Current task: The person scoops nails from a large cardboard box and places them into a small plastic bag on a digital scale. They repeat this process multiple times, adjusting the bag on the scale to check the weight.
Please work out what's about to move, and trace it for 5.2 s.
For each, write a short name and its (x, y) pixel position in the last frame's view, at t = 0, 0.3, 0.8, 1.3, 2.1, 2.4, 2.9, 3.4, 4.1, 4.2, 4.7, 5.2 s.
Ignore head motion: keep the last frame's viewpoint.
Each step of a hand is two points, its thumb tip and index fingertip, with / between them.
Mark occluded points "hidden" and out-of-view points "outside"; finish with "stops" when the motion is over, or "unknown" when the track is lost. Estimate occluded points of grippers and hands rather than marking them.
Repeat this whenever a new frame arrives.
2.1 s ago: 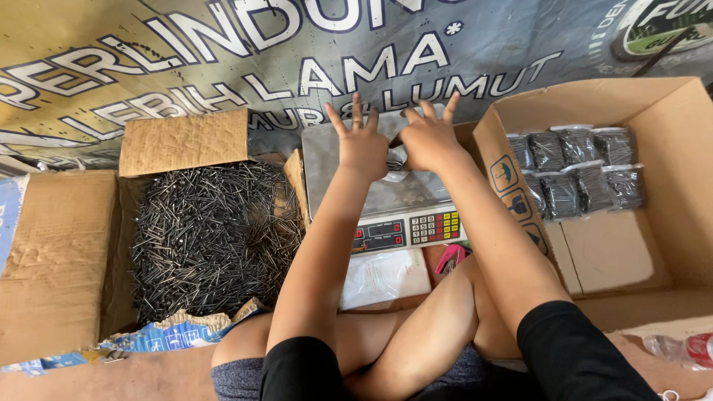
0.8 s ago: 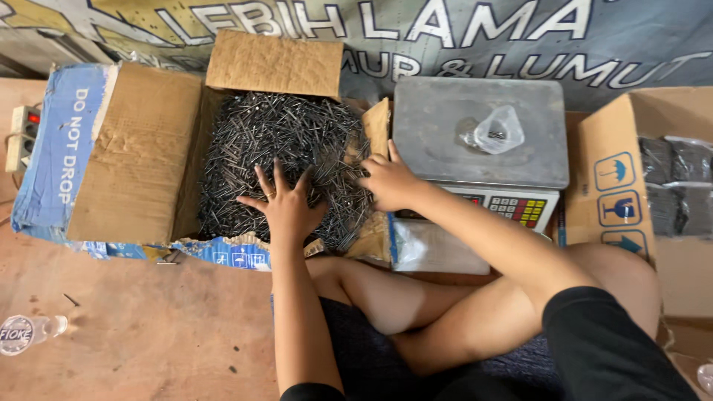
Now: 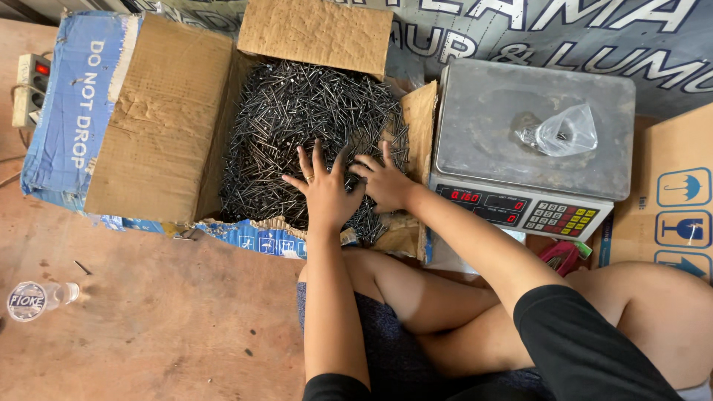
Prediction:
left hand: (368, 189)/(349, 151) (372, 187)/(354, 151) (369, 188)/(354, 154) (372, 188)/(354, 154) (374, 185)/(355, 152) (373, 185)/(356, 152) (375, 181)/(356, 152) (372, 183)/(356, 151) (367, 182)/(356, 154) (361, 182)/(353, 155) (370, 177)/(369, 162) (366, 170)/(365, 164)
right hand: (372, 215)/(363, 194) (365, 217)/(344, 194) (382, 187)/(381, 181) (407, 206)/(373, 171) (393, 186)/(380, 177) (381, 188)/(379, 179) (382, 184)/(380, 180) (390, 192)/(374, 181) (385, 196)/(385, 184) (378, 201)/(379, 181) (361, 185)/(375, 177) (357, 179)/(367, 171)

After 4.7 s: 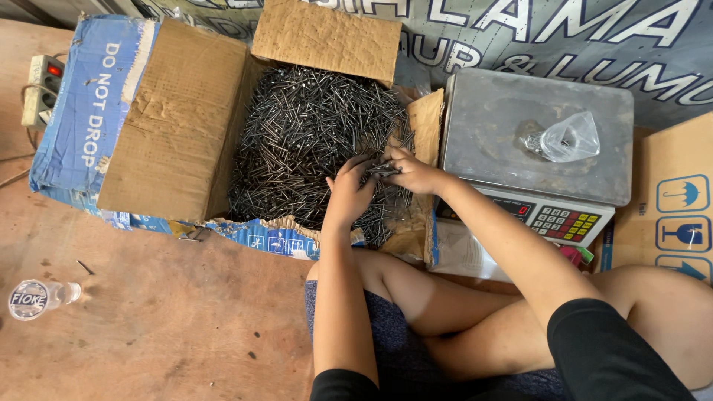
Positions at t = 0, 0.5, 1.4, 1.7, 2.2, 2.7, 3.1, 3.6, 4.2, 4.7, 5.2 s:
bunch of dark metal nails: (381, 170) (377, 166) (384, 154) (387, 152) (393, 161) (394, 159) (391, 162) (391, 162) (386, 160) (398, 142) (384, 150)
left hand: (380, 178)/(379, 165) (376, 172)/(375, 166) (377, 167)/(376, 160) (370, 172)/(368, 165) (375, 178)/(358, 175) (378, 172)/(359, 166) (378, 171)/(358, 165) (366, 173)/(357, 166) (383, 171)/(381, 174) (354, 161)/(356, 162) (372, 159)/(372, 160)
right hand: (371, 187)/(384, 180) (367, 181)/(376, 174) (379, 157)/(373, 160) (380, 158)/(380, 165) (395, 191)/(392, 178) (393, 204)/(388, 173) (398, 196)/(399, 192) (381, 196)/(388, 188) (391, 174)/(397, 165) (382, 156)/(399, 165) (379, 162)/(389, 166)

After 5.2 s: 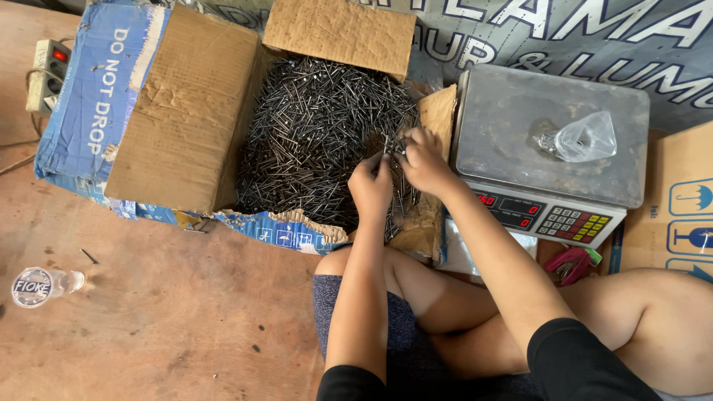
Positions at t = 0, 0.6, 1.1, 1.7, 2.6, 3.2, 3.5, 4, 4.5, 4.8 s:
bunch of dark metal nails: (396, 146) (392, 147) (402, 146) (403, 150) (400, 147) (400, 151) (397, 156) (403, 154) (403, 166) (402, 167)
left hand: (384, 155)/(383, 155) (382, 157)/(377, 158) (375, 158)/(371, 157) (399, 165)/(396, 163) (397, 159)/(394, 162) (388, 149)/(381, 146) (401, 155)/(393, 153) (413, 195)/(403, 132) (413, 197)/(404, 135) (410, 193)/(407, 149)
right hand: (389, 158)/(400, 162) (406, 159)/(403, 152) (401, 157)/(405, 152) (395, 163)/(402, 155) (386, 152)/(383, 153) (382, 165)/(391, 155) (383, 171)/(389, 166) (385, 165)/(382, 164) (385, 170)/(376, 163) (385, 173)/(378, 171)

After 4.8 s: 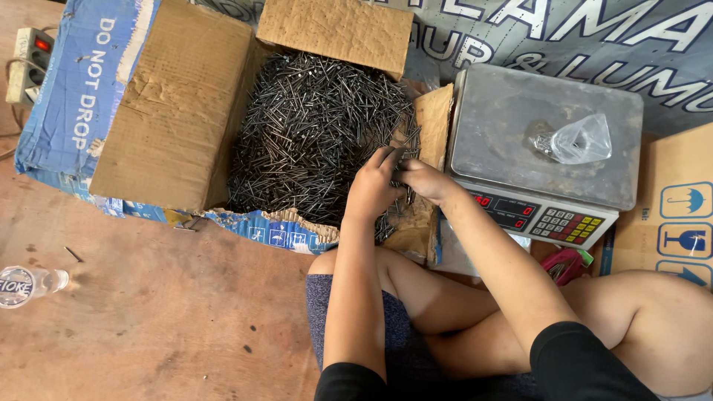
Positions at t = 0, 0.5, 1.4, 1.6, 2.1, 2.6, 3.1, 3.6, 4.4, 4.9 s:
small clear plastic bag of nails: (576, 140) (576, 140) (576, 140) (576, 140) (576, 140) (576, 140) (576, 140) (576, 140) (617, 142) (592, 137)
bunch of dark metal nails: (400, 167) (404, 173) (404, 172) (403, 168) (399, 151) (396, 154) (389, 156) (403, 160) (614, 111) (581, 131)
left hand: (408, 194)/(406, 150) (417, 190)/(419, 157) (412, 190)/(413, 161) (419, 198)/(406, 149) (403, 171)/(392, 165) (407, 162)/(397, 172) (402, 154)/(400, 172) (373, 141)/(367, 145) (573, 166)/(602, 143) (570, 137)/(574, 131)
right hand: (383, 173)/(375, 171) (385, 174)/(379, 172) (394, 176)/(386, 171) (392, 168)/(387, 166) (395, 159)/(390, 162) (393, 161)/(390, 172) (379, 171)/(379, 157) (381, 176)/(398, 176) (583, 122)/(602, 125) (572, 136)/(577, 140)

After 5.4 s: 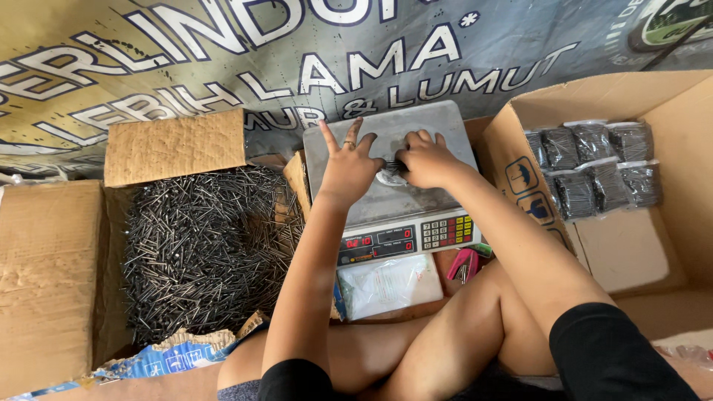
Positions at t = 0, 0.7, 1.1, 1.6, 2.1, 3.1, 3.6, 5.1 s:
left hand: (381, 172)/(385, 170) (379, 172)/(383, 174) (386, 174)/(386, 172) (386, 179)/(381, 171) (381, 174)/(375, 170) (365, 169)/(367, 171) (362, 178)/(370, 168) (259, 271)/(234, 250)
right hand: (395, 178)/(400, 167) (403, 175)/(407, 167) (427, 170)/(422, 160) (422, 171)/(419, 165) (406, 179)/(402, 167) (411, 181)/(398, 168) (407, 178)/(397, 156) (307, 256)/(266, 265)

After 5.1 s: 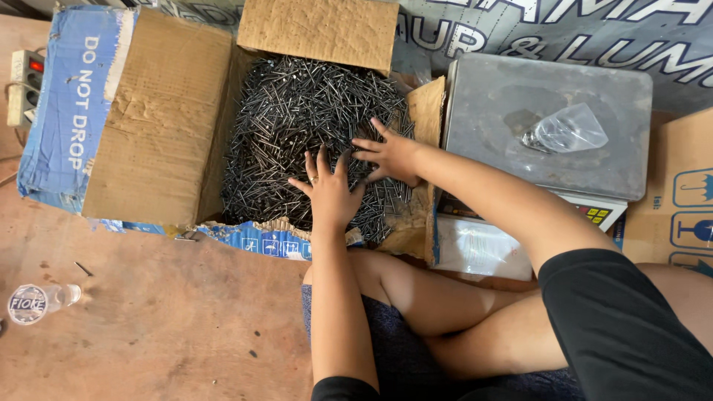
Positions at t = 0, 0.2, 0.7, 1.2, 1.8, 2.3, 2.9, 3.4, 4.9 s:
left hand: (368, 188)/(349, 158) (376, 184)/(356, 159) (373, 186)/(355, 157) (375, 187)/(358, 158) (375, 184)/(356, 156) (378, 184)/(357, 155) (376, 182)/(357, 154) (378, 179)/(357, 154) (389, 197)/(355, 157)
right hand: (414, 190)/(366, 185) (417, 189)/(372, 180) (404, 179)/(400, 180) (410, 189)/(409, 188) (388, 187)/(389, 181) (395, 179)/(386, 169) (395, 171)/(394, 175) (384, 197)/(396, 188) (368, 178)/(378, 170)

